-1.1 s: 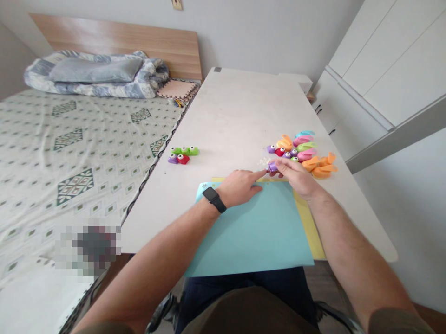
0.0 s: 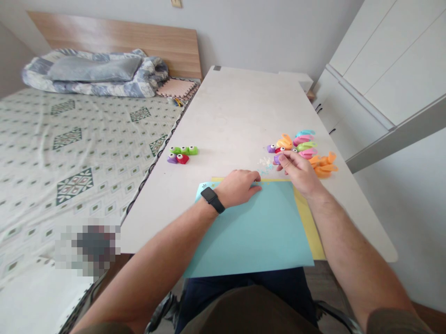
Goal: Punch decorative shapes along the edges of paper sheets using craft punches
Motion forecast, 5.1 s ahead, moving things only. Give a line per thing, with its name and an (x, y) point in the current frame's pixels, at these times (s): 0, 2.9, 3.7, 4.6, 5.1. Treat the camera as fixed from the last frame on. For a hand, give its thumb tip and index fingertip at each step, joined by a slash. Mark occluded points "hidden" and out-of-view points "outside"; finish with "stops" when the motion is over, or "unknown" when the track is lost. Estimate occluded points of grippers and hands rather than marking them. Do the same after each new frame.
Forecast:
green craft punch: (193, 150) (193, 134) (277, 170) (274, 179) (273, 180)
right hand: (281, 157)/(276, 157) (198, 136)/(200, 133) (277, 180)/(272, 165) (274, 188)/(265, 172) (274, 189)/(266, 175)

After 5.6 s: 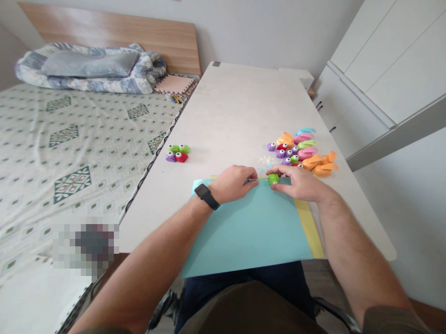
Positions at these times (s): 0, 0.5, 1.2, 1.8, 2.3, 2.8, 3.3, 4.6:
green craft punch: (273, 179) (273, 179) (273, 179) (273, 181) (273, 181) (272, 181) (273, 180) (277, 165)
left hand: (256, 183)/(256, 182) (256, 183)/(256, 182) (257, 183)/(256, 181) (280, 197)/(272, 176) (279, 196)/(274, 179) (278, 195)/(274, 180) (279, 195)/(275, 177) (263, 186)/(268, 175)
right hand: (273, 188)/(266, 174) (271, 188)/(267, 177) (271, 187)/(267, 178) (272, 187)/(265, 178) (272, 188)/(264, 177) (270, 188)/(264, 178) (271, 188)/(265, 177) (281, 159)/(275, 166)

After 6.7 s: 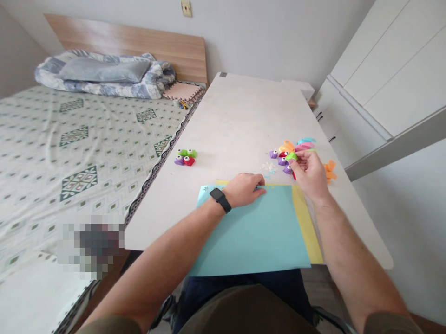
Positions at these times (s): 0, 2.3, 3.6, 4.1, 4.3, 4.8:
red craft punch: (189, 161) (205, 146) (279, 181) stops

